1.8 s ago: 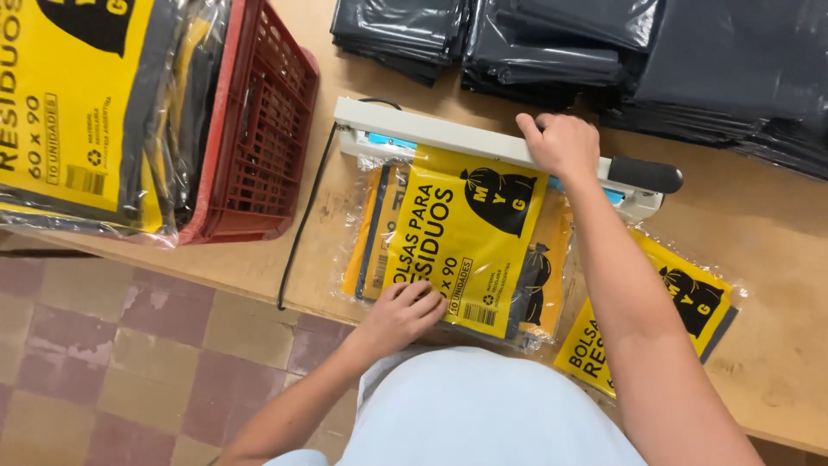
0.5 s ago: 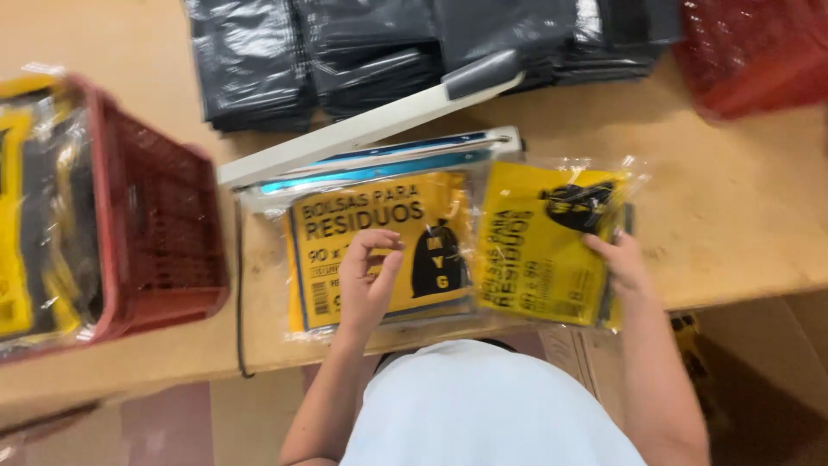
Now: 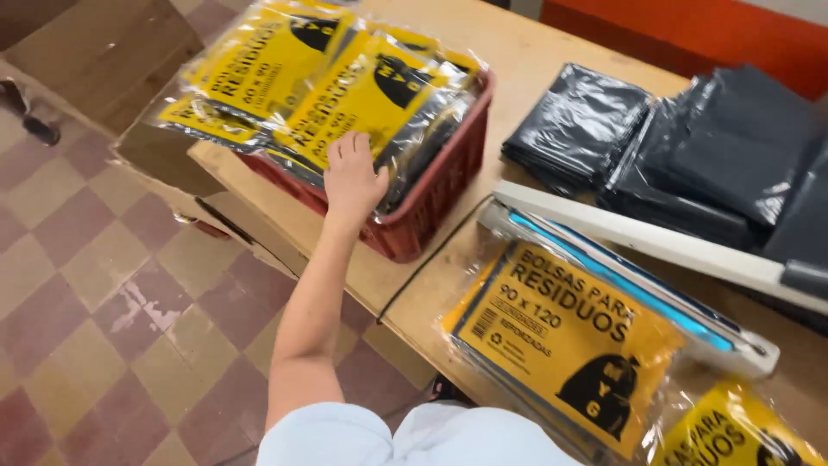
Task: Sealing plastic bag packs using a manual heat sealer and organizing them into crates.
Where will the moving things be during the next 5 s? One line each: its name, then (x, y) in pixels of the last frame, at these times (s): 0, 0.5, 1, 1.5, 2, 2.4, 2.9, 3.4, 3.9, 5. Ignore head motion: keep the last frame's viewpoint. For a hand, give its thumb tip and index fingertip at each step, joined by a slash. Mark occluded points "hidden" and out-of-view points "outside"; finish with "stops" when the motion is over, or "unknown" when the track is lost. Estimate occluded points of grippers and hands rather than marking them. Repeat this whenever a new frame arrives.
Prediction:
white heat sealer lever with dark grip: (673, 243) (673, 243) (673, 243) (673, 243) (673, 243) (673, 243) (620, 259) (612, 263) (619, 266) (624, 266)
yellow 60x90 garbage bag pack: (360, 104) (361, 118) (556, 256) (574, 353) (555, 341) (563, 336) (555, 339) (566, 336) (568, 336) (562, 341)
left hand: (383, 172)/(366, 143) (396, 144)/(398, 139) (518, 289)/(508, 237) (554, 310)/(551, 291) (540, 255)/(540, 259) (544, 244)/(539, 249) (535, 246)/(532, 256) (505, 338)/(487, 336) (475, 341)/(471, 352) (314, 108)/(311, 109)
right hand: (750, 396)/(764, 391) (548, 314)/(543, 300) (562, 278)/(573, 248) (651, 378)/(656, 383) (666, 319)/(666, 316) (658, 296)/(671, 301) (641, 247)/(653, 269) (632, 252)/(652, 276) (644, 253)/(657, 281) (641, 250)/(654, 277)

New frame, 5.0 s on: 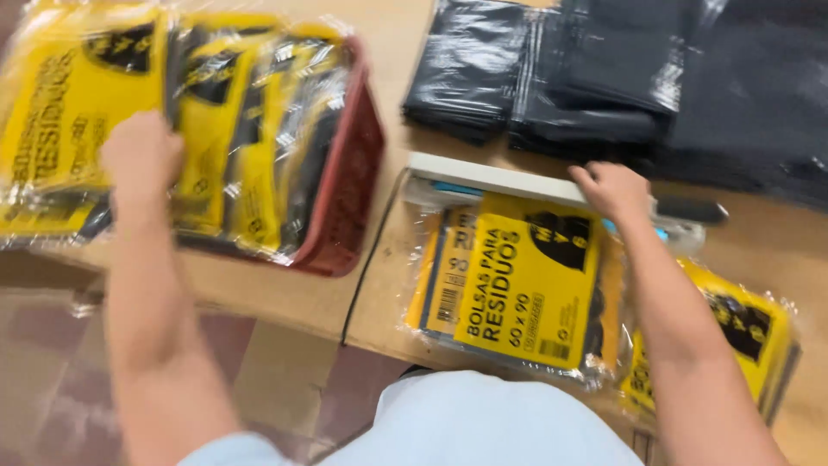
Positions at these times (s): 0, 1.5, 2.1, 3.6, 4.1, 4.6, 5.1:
white heat sealer lever with dark grip: (563, 190) (613, 174) (613, 174) (561, 188) stops
yellow 60x90 garbage bag pack: (530, 282) (694, 349) stops
yellow 60x90 garbage bag pack: (84, 110) (323, 142) (520, 306) (516, 283) stops
left hand: (167, 140)/(165, 142) (308, 195)/(285, 167) (488, 258)/(482, 254) (465, 201)/(468, 213) (488, 241)/(472, 244) (501, 264)/(473, 259) (491, 271)/(475, 271)
right hand: (573, 170)/(591, 190) (738, 339)/(784, 344) (605, 261)/(606, 255) (563, 168)/(581, 187) (559, 166)/(575, 186) stops

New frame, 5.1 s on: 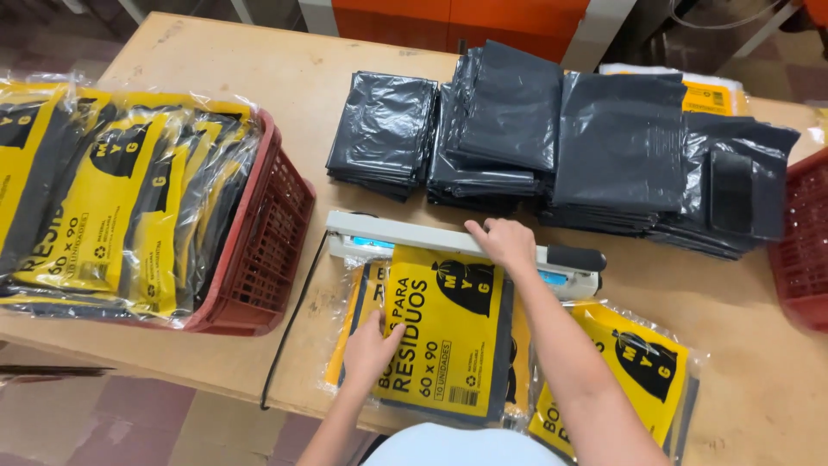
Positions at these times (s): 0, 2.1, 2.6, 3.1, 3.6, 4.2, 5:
white heat sealer lever with dark grip: (466, 242) (484, 226) (484, 226) (484, 226) (484, 226) (484, 226) (461, 241)
yellow 60x90 garbage bag pack: (442, 333) (644, 378) stops
yellow 60x90 garbage bag pack: (26, 168) outside (232, 232) (435, 343) (439, 332) (444, 328) (436, 330)
left hand: (404, 326)/(391, 325) (22, 217)/(16, 218) (285, 307)/(288, 298) (389, 306)/(367, 283) (391, 261)/(391, 262) (385, 258)/(387, 258) (388, 268)/(392, 278)

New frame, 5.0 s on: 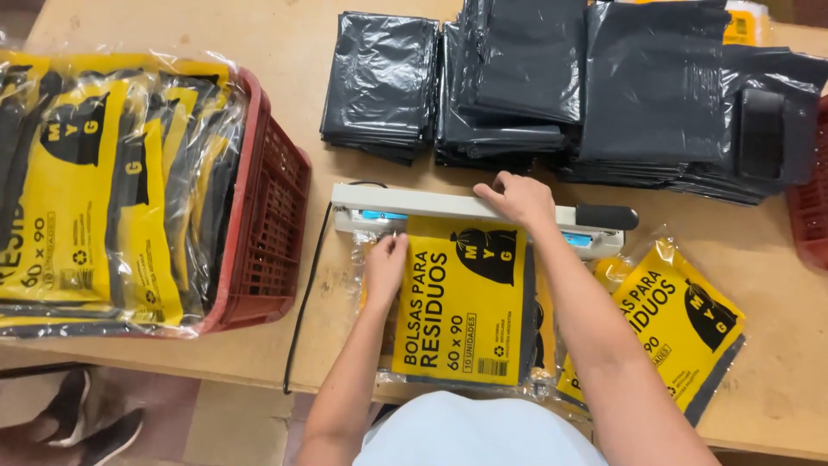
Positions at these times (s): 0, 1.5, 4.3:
white heat sealer lever with dark grip: (484, 207) (487, 208) (515, 195)
left hand: (405, 239)/(408, 248) (435, 283)/(414, 276) outside
right hand: (473, 184)/(497, 192) (484, 179)/(500, 196) (572, 287)/(579, 273)

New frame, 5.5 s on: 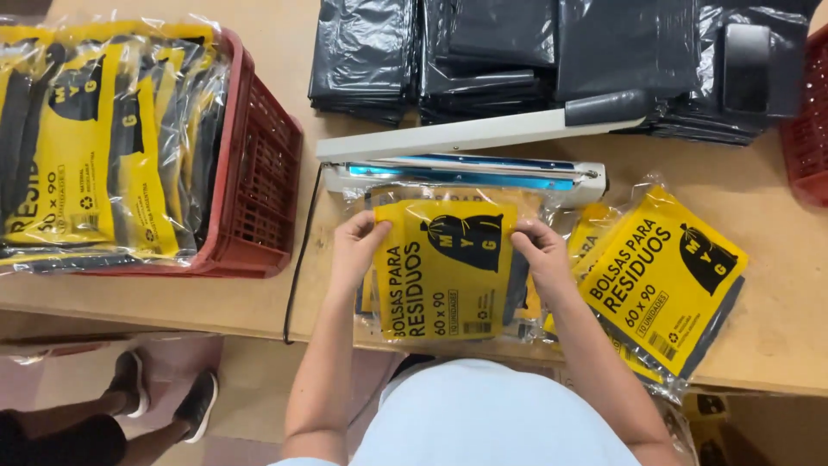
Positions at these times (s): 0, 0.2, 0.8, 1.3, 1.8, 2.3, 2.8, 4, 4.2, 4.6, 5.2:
white heat sealer lever with dark grip: (485, 132) (485, 132) (485, 132) (490, 131) (467, 155) (475, 158) (479, 158) (476, 141) (480, 122) stops
yellow 60x90 garbage bag pack: (446, 272) (447, 269) (449, 242) (449, 242) (445, 241) (452, 234) (457, 237) (447, 244) (442, 244) (455, 259) (531, 296)
left hand: (396, 223)/(394, 217) (382, 207)/(383, 207) (382, 180)/(383, 184) (379, 178)/(383, 182) (376, 183)/(380, 187) (385, 284)/(383, 295) (390, 288)/(386, 292) (428, 199)/(409, 200) (417, 203)/(415, 204) (422, 240)/(425, 240) (476, 291)/(475, 299)
right hand: (506, 234)/(509, 228) (513, 212)/(513, 211) (513, 178)/(518, 177) (465, 107)/(481, 106) (464, 132)/(485, 148) (475, 129)/(495, 150) (476, 129)/(497, 149) (465, 114)/(480, 123) (463, 107)/(466, 104) (472, 189)/(494, 203) (604, 251)/(600, 227)

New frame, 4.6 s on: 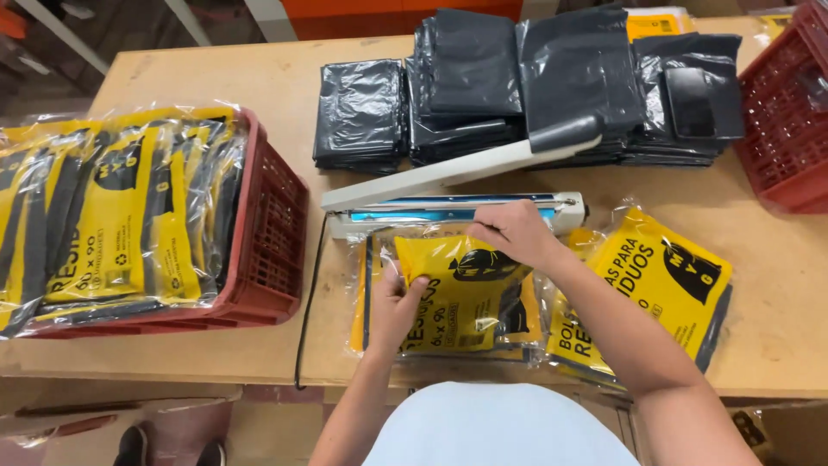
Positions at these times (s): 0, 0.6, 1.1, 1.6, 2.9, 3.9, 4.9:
yellow 60x90 garbage bag pack: (455, 291) (508, 319) (640, 290) (584, 233) hidden (645, 307) (645, 307)
yellow 60x90 garbage bag pack: outside outside outside outside (36, 211) (457, 298) (456, 277)
left hand: (424, 277)/(426, 277) (474, 310)/(474, 318) (415, 275)/(413, 273) (62, 256)/(46, 247) (11, 215)/outside (409, 255)/(403, 256) (388, 222)/(391, 225)
right hand: (464, 226)/(485, 237) (590, 271)/(583, 250) (507, 293)/(504, 285) (512, 228)/(507, 220) (576, 244)/(571, 233) (487, 265)/(497, 260) (479, 203)/(482, 201)

